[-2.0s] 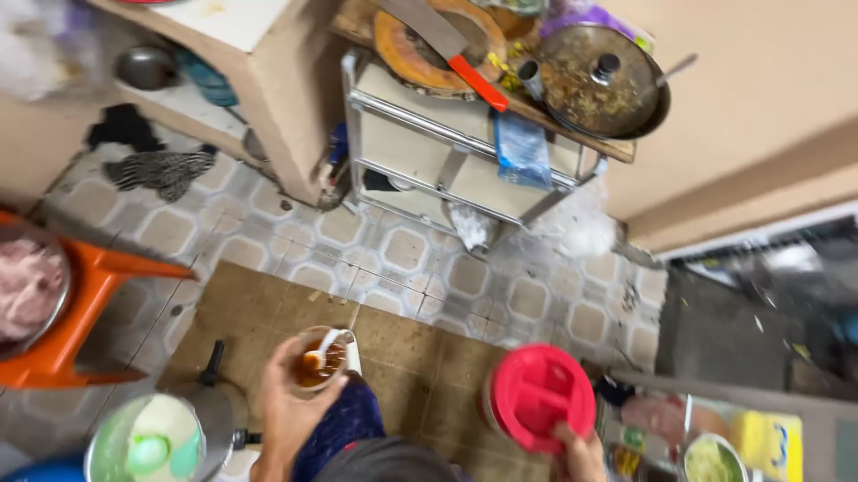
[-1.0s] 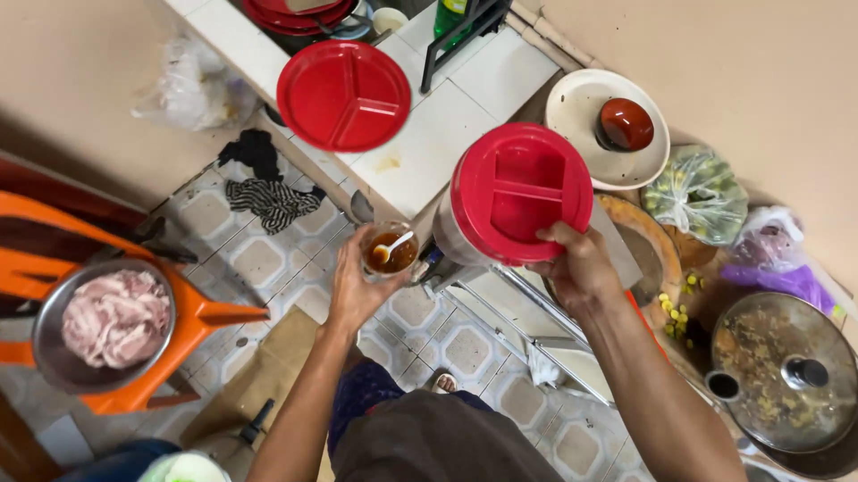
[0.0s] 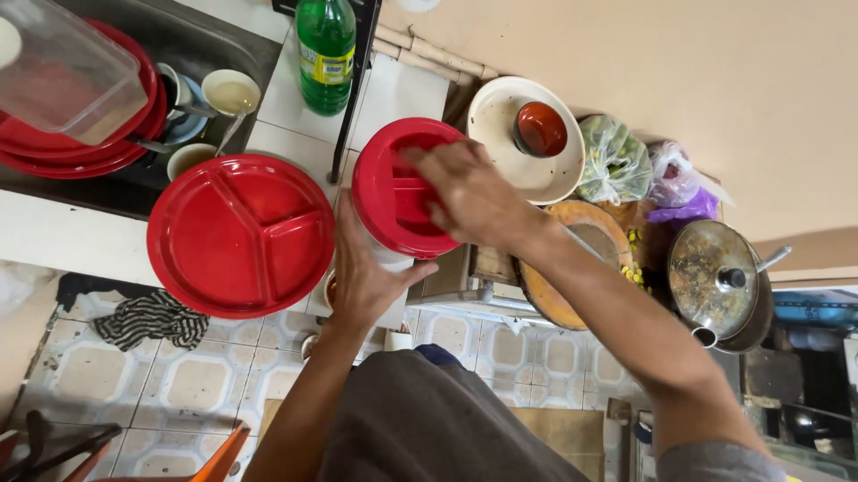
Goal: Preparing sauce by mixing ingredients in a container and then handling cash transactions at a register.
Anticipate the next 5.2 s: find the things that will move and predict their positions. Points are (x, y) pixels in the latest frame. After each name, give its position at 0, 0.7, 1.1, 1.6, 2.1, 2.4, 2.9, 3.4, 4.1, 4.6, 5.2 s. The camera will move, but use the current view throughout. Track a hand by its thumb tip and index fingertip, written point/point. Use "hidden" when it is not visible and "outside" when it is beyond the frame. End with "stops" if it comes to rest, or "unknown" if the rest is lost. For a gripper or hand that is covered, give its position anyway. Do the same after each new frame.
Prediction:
large translucent sauce container: (402, 225) (389, 209) (414, 206) (448, 196) (443, 194) (433, 203) (442, 189) (443, 187) (451, 189) (418, 207) (341, 179)
red container lid: (418, 187) (405, 178) (425, 174) (437, 172) (437, 170) (437, 175) (432, 171) (440, 162) (448, 165) (426, 174) (398, 159)
left hand: (440, 275)/(359, 192) (430, 256)/(351, 152) (444, 193)/(433, 140) (467, 167)/(451, 163) (466, 151)/(445, 152) (462, 179)/(459, 171) (465, 168)/(455, 157) (475, 156)/(463, 156) (476, 156)/(467, 154) (456, 238)/(369, 162) (328, 205)/(327, 156)
right hand: (432, 202)/(407, 152) (406, 188)/(381, 185) (433, 263)/(451, 164) (418, 226)/(484, 157) (408, 228)/(483, 164) (439, 258)/(477, 140) (421, 235)/(466, 146) (456, 243)/(504, 139) (500, 235)/(504, 169) (450, 157)/(454, 120) (388, 159)/(430, 138)

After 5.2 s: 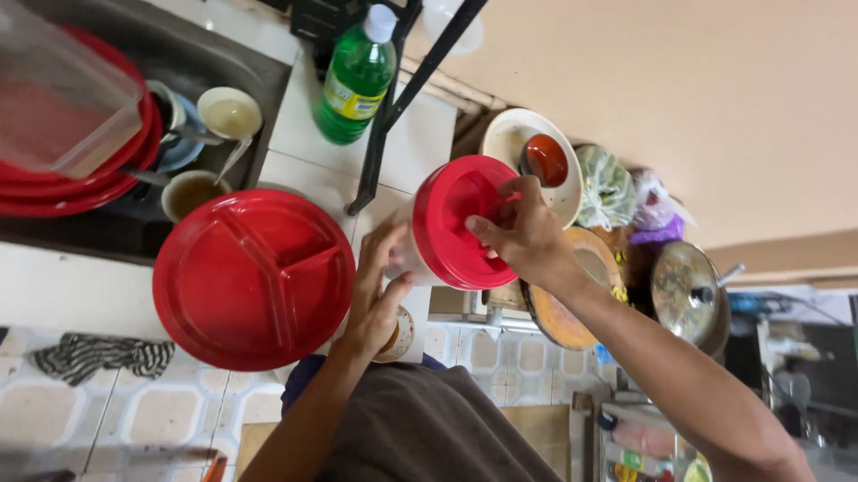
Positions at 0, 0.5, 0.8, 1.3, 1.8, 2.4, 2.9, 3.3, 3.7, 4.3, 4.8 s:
large translucent sauce container: (416, 241) (427, 240) (427, 241) (451, 241) (454, 244) (459, 361) (412, 446) (399, 438) (435, 446) (435, 417) (457, 403)
red container lid: (472, 221) (481, 222) (496, 228) (508, 235) (528, 237) (624, 365) (612, 423) (617, 416) (663, 379) (429, 183) (425, 175)
metal ladle: hidden hidden hidden hidden hidden hidden hidden hidden hidden (427, 375) (456, 353)
left hand: (412, 273)/(405, 220) (420, 235)/(425, 186) (475, 172)/(478, 190) (500, 186)/(474, 203) (503, 181)/(467, 214) (570, 302)/(506, 319) (446, 361)/(445, 380) (442, 342)/(445, 343) (454, 336)/(441, 332) (483, 338)/(439, 349) (492, 300)/(446, 337)
right hand: (466, 224)/(500, 199) (467, 206)/(482, 218) (493, 214)/(502, 220) (523, 220)/(523, 225) (545, 218)/(548, 222) (682, 393)/(667, 380) (661, 439)/(653, 410) (662, 426)/(659, 405) (736, 373)/(708, 366) (431, 183)/(438, 169) (580, 365)/(546, 364)

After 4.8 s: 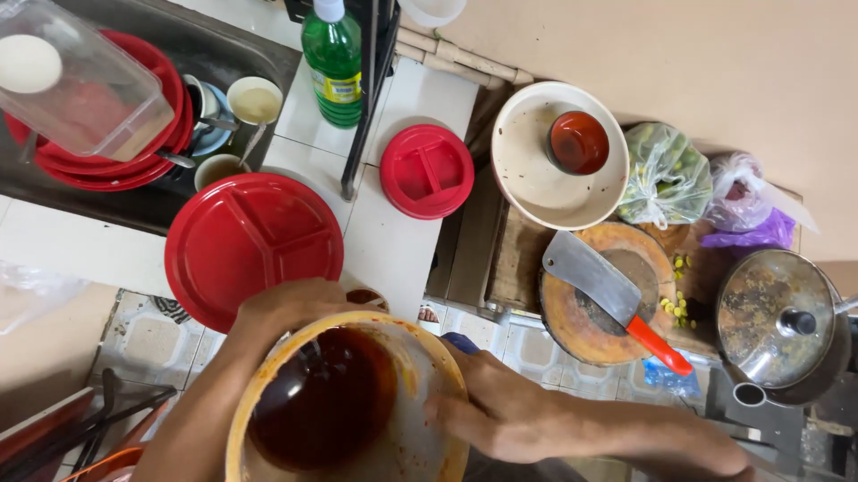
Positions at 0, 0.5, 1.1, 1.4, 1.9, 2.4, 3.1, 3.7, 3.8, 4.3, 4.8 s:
small clear sauce cup: (365, 300) (365, 300) (365, 300) (365, 300) (365, 300) (365, 300) (353, 315) (368, 326) (370, 326) (362, 330) (362, 331)
small white plastic spoon: (358, 305) (358, 305) (358, 305) (358, 305) (358, 305) (358, 305) (355, 307) (373, 316) (373, 316) (365, 320) (366, 321)
large translucent sauce container: (349, 408) (516, 309) (465, 260) (434, 247) (415, 235) stops
metal ladle: (311, 359) (377, 291) (431, 236) (417, 216) (401, 205) (424, 201) (373, 258) (387, 216) (395, 232) (360, 233) (391, 235)
left hand: (392, 306)/(350, 337) (414, 189)/(373, 227) (291, 323)/(281, 318) (325, 322)/(319, 318) (319, 320)/(316, 310) (352, 345)/(300, 293) (370, 331)/(325, 292) (385, 339)/(342, 294) (384, 337)/(342, 293) (380, 339)/(332, 293) (375, 344)/(327, 296)
right hand: (428, 399)/(420, 388) (563, 347)/(544, 327) (514, 285)/(497, 269) (478, 277)/(468, 255) (426, 238)/(415, 232) (429, 230)/(430, 238) (421, 245)/(425, 248) (416, 231)/(421, 239) (418, 236)/(423, 243) (392, 246)/(405, 253) (419, 240)/(423, 249)

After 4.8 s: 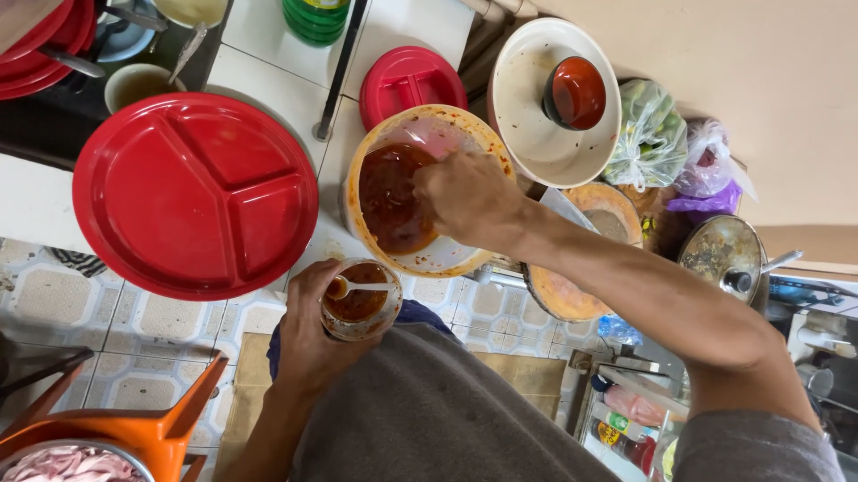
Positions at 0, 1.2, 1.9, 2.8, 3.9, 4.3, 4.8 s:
small clear sauce cup: (359, 299) (344, 310) (345, 312) (330, 318) (374, 278) (314, 303) (313, 338)
small white plastic spoon: (359, 287) (345, 297) (345, 299) (332, 303) (368, 264) (317, 287) (312, 322)
metal ladle: (406, 194) (406, 199) (408, 190) (403, 196) (579, 171) (453, 184) (406, 191)
left hand: (387, 317)/(335, 265) (379, 336)/(315, 273) (380, 338)/(319, 275) (371, 342)/(295, 285) (428, 316)/(334, 240) (379, 342)/(267, 283) (361, 371)/(274, 316)
right hand: (434, 201)/(437, 211) (449, 197)/(470, 227) (426, 207)/(437, 222) (418, 190)/(452, 223) (681, 154)/(678, 208) (517, 182)/(506, 203) (423, 214)/(432, 208)

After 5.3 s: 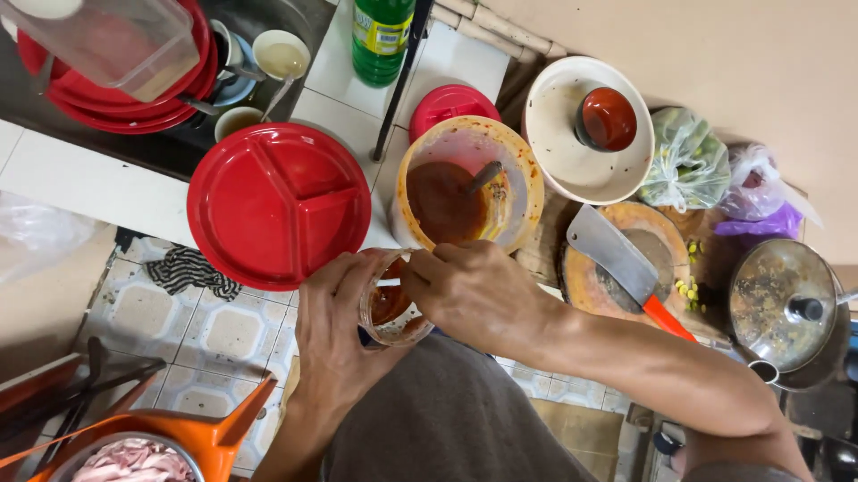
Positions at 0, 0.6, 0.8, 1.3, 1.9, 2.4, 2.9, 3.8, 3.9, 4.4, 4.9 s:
small clear sauce cup: (393, 297) (393, 282) (403, 281) (422, 291) (431, 296) (411, 294) (402, 282) (361, 296) (359, 295) (371, 289) (360, 289)
small white plastic spoon: (390, 283) (426, 275) (439, 273) (496, 278) (477, 286) (558, 258) (542, 237) hidden hidden hidden hidden
metal ladle: (483, 177) (483, 177) (483, 177) (483, 177) (483, 177) (483, 177) (483, 177) (440, 198) (434, 200) (433, 189) (428, 197)
left hand: (427, 312)/(373, 258) (428, 300)/(356, 247) (436, 298)/(369, 244) (463, 290)/(400, 254) (462, 304)/(409, 258) (450, 311)/(385, 258) (437, 302)/(378, 246) (396, 311)/(334, 263) (394, 311)/(330, 261) (407, 308)/(344, 255) (397, 308)/(330, 256)
right hand: (429, 269)/(423, 282) (482, 274)/(479, 283) (490, 280)/(491, 283) (530, 293)/(520, 286) (511, 304)/(507, 302) (560, 282)/(558, 294) (548, 260)/(550, 262) (492, 187)/(475, 188) (490, 174)/(482, 187) (460, 189)/(475, 206) (466, 184)/(466, 195)

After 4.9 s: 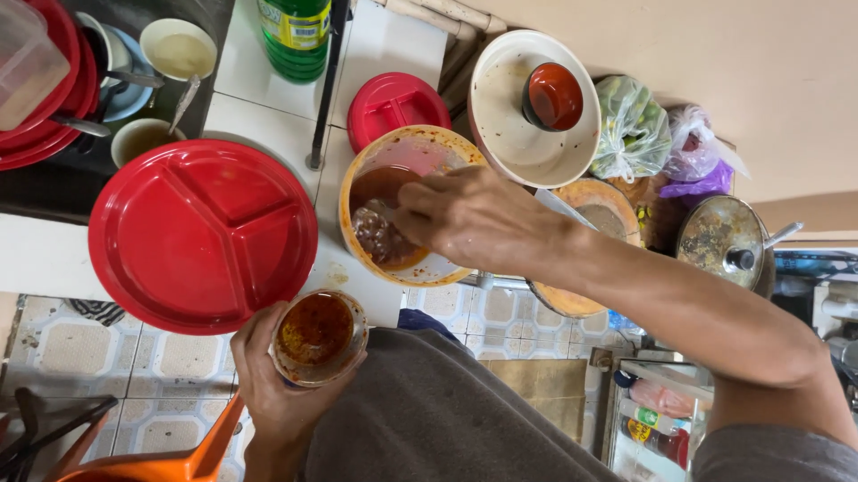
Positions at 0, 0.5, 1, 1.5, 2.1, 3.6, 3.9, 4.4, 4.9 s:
small clear sauce cup: (319, 337) (317, 346) (317, 340) (318, 339) (311, 339) (386, 282) (422, 270) (408, 266) (395, 256)
metal ladle: (379, 220) (404, 200) (388, 212) (387, 205) (387, 193) (586, 167) (609, 165) (477, 290) (488, 276)
left hand: (363, 346)/(277, 309) (363, 348)/(277, 320) (362, 345)/(274, 313) (364, 346)/(277, 307) (357, 348)/(265, 309) (429, 314)/(340, 236) (451, 302)/(390, 222) (453, 298)/(361, 219) (439, 294)/(347, 209)
right hand: (421, 209)/(422, 222) (423, 205)/(432, 216) (416, 224)/(423, 225) (421, 216)/(422, 225) (429, 200)/(417, 213) (671, 133)/(665, 167) (728, 111)/(750, 123) (559, 381)/(575, 367) (587, 381)/(590, 342)

